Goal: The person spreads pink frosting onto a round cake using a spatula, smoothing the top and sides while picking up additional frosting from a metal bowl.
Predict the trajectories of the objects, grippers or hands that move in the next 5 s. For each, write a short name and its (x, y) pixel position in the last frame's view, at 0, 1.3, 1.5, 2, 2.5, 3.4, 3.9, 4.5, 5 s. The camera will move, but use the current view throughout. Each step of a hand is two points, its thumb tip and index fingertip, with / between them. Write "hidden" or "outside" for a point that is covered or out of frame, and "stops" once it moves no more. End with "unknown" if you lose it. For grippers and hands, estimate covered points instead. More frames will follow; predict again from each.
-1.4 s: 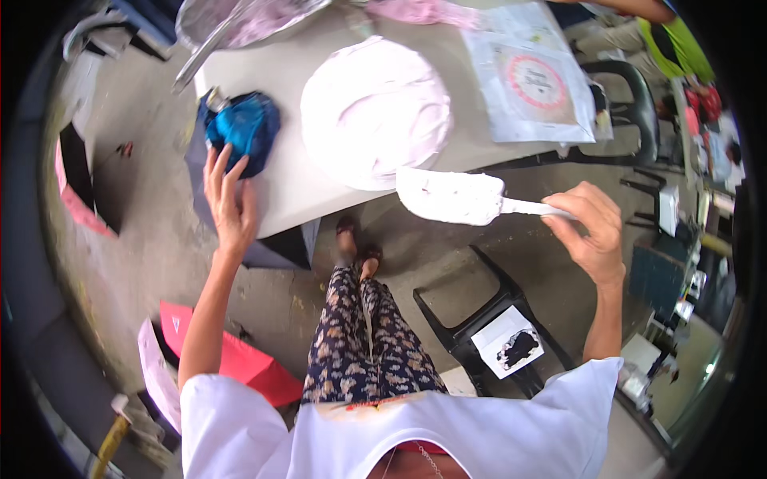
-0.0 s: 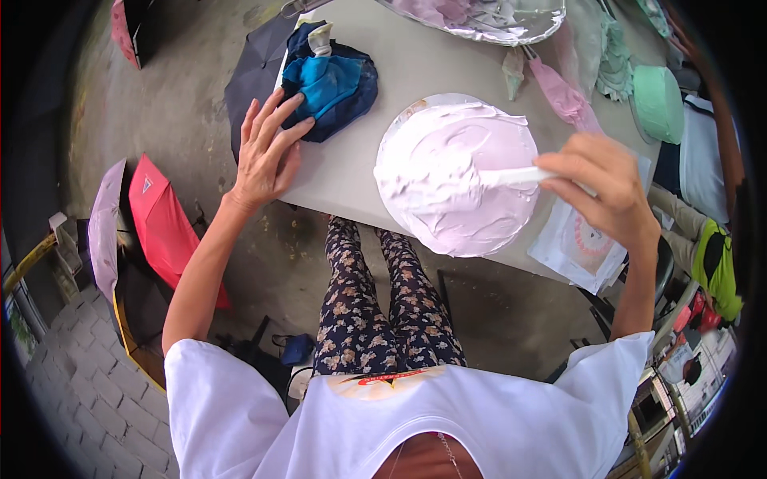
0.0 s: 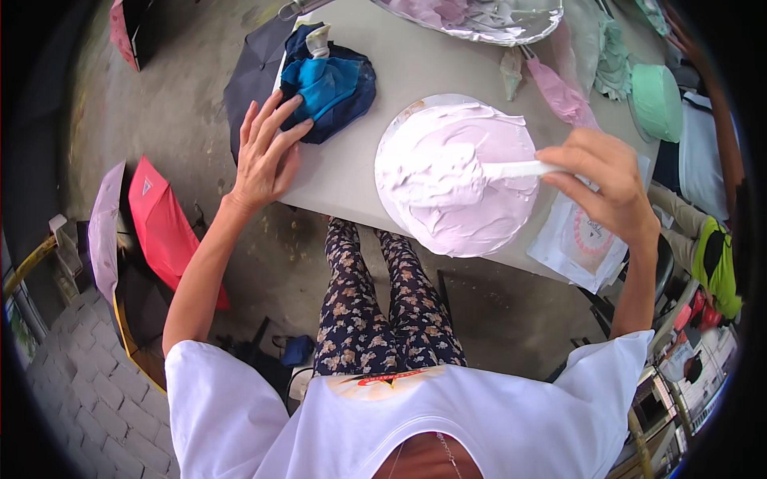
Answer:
white spatula: (461, 174) (572, 188) (573, 188) (573, 191) (521, 215) (570, 209) (530, 224) (561, 200) (524, 268)
left hand: (287, 146)/(308, 124) (383, 143)/(403, 112) (390, 145)/(412, 116) (392, 145)/(412, 116) (396, 149)/(418, 120) (378, 145)/(403, 115) unknown
right hand: (552, 179)/(552, 158) (583, 254)/(583, 239) (584, 254)/(587, 238) (582, 265)/(596, 244) (549, 274)/(565, 254) (578, 266)/(589, 250) (551, 271)/(564, 254) (571, 261)/(580, 244) (527, 322)/(532, 307)

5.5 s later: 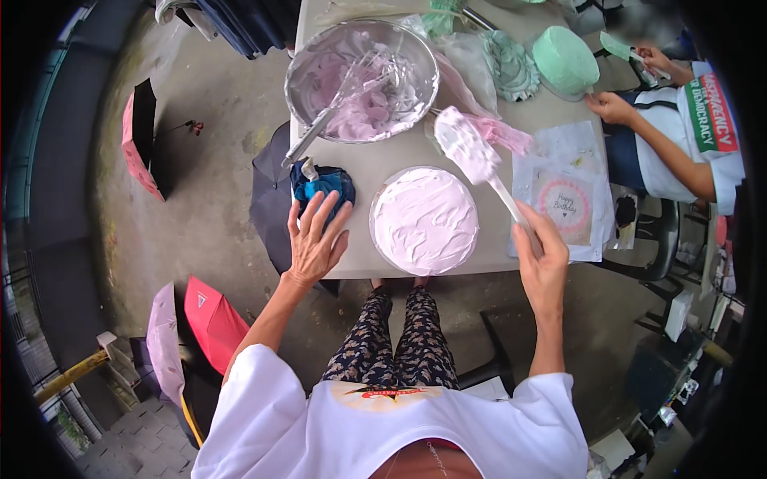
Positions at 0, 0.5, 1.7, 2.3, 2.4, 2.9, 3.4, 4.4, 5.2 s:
white spatula: (482, 165) (417, 106) (410, 96) (409, 91) (417, 75) (412, 94) (441, 69) (462, 187) (467, 216)
metal whisk: (333, 110) (333, 110) (333, 126) (336, 130) (332, 128) (332, 130) (330, 122) (321, 126) (321, 126)
left hand: (334, 224)/(339, 198) (329, 146)/(317, 127) (329, 169)/(319, 156) (329, 171)/(317, 153) (325, 172)/(313, 152) (325, 183)/(312, 157) (316, 169)/(310, 145) (321, 241)/(313, 217) (321, 245)/(319, 221)
right hand: (517, 227)/(518, 203) (455, 133)/(452, 119) (451, 118)/(447, 107) (456, 105)/(450, 93) (469, 99)/(462, 88) (455, 117)/(443, 122) (503, 106)/(487, 104) (522, 191)/(507, 179) (533, 208)/(512, 189)

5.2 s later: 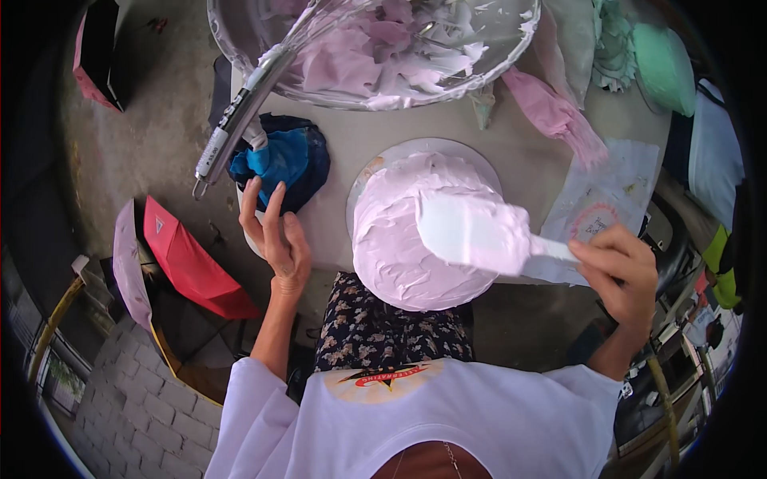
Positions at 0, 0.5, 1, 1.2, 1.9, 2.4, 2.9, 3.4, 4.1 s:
white spatula: (497, 237) (511, 223) (494, 217) (456, 282) (511, 247) (513, 239) (443, 259) (517, 254) (421, 268)
left hand: (284, 214)/(281, 185) (282, 210)/(282, 181) (282, 207)/(282, 181) (282, 208)/(282, 182) (288, 205)/(291, 180) (290, 204)/(293, 180) (294, 204)/(298, 181) stops
right hand: (581, 265)/(573, 241) (546, 289)/(552, 266) (543, 284)/(549, 262) (521, 312)/(524, 295) (535, 315)/(547, 301) (523, 314)/(536, 298) (470, 323)/(484, 312) (490, 324)/(508, 313) (431, 324)/(444, 322)

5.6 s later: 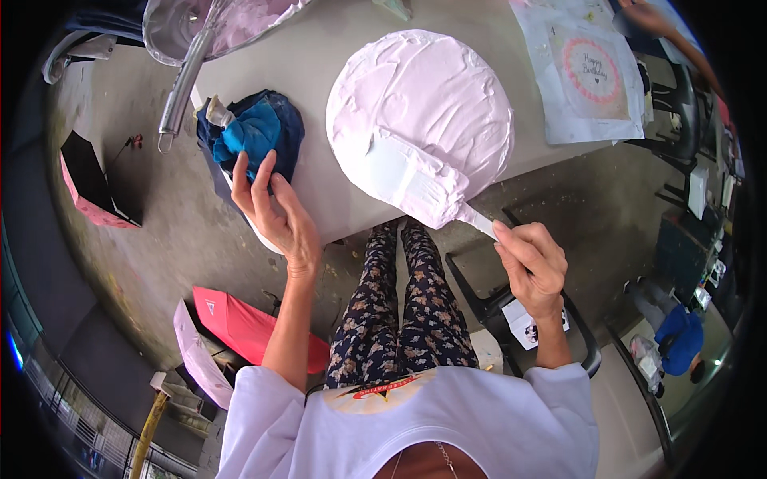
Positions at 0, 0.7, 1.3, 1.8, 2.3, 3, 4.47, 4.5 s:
white spatula: (431, 192) (470, 208) (427, 152) (490, 175) (464, 132) (442, 139) (483, 167) (483, 167)
left hand: (273, 176)/(269, 154) (264, 170)/(262, 150) stops
right hand: (495, 242)/(497, 223) (521, 251)/(523, 236) (494, 212)/(494, 188) (527, 227)/(532, 208) (512, 198)/(517, 176) (498, 202)/(502, 176) (510, 238)/(516, 217) (508, 240)/(515, 219)

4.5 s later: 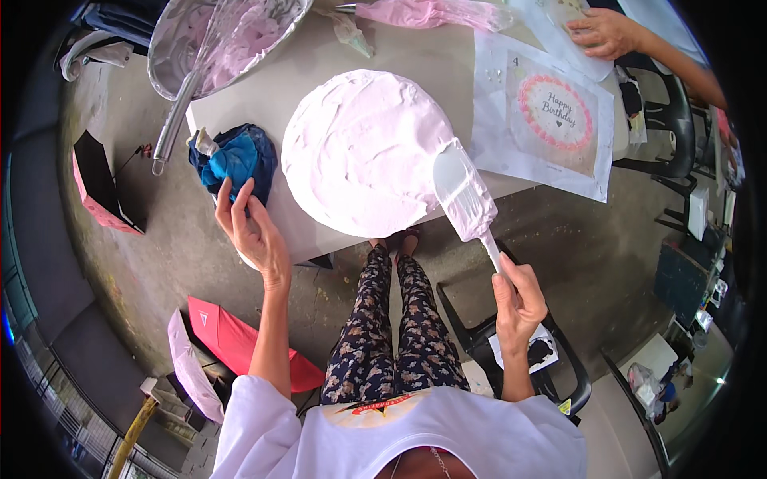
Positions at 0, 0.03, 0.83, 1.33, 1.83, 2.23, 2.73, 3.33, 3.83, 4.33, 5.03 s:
white spatula: (470, 204) (470, 204) (477, 217) (507, 232) (522, 231) (508, 232) (482, 199) (421, 233) (431, 220) (452, 197) (458, 203)
Happy Birthday cake picture sheet: (548, 115) (548, 115) (548, 115) (575, 166) (537, 124) (533, 115) (527, 120) stops
left hand: (250, 199)/(250, 181) (250, 198)/(250, 181) (249, 198)/(249, 180) (473, 266)/(491, 248) (513, 175)/(513, 144) (511, 160)/(508, 131) (413, 282)/(429, 268) (378, 283)/(390, 267) (367, 280)/(379, 263) (368, 276)/(380, 258) (320, 276)/(328, 261)
right hand: (494, 277)/(501, 256) (493, 278)/(500, 257) (476, 289)/(486, 269) (496, 298)/(516, 278) (512, 302)/(532, 284) (508, 301)/(526, 282) (483, 277)/(493, 255) (441, 289)/(449, 271) (485, 244)/(485, 235) (498, 223)/(498, 208) (505, 234)/(503, 221)

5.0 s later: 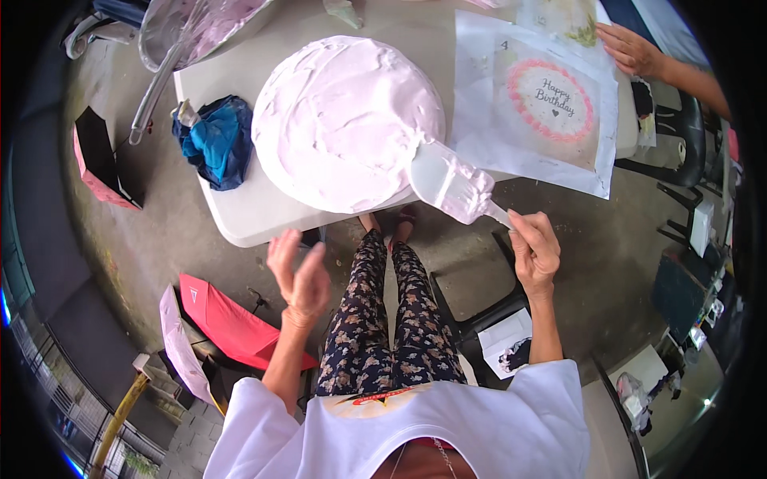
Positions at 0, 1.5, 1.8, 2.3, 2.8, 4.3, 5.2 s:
white spatula: (461, 189) (560, 218) (523, 217) (420, 234) (590, 176) (438, 149) (460, 168)
right hand: (510, 228)/(510, 213) (535, 311)/(554, 286) (505, 317)/(525, 289) (461, 334)/(476, 311) (553, 297)/(573, 268) (497, 209)/(484, 194) (510, 234)/(503, 224)

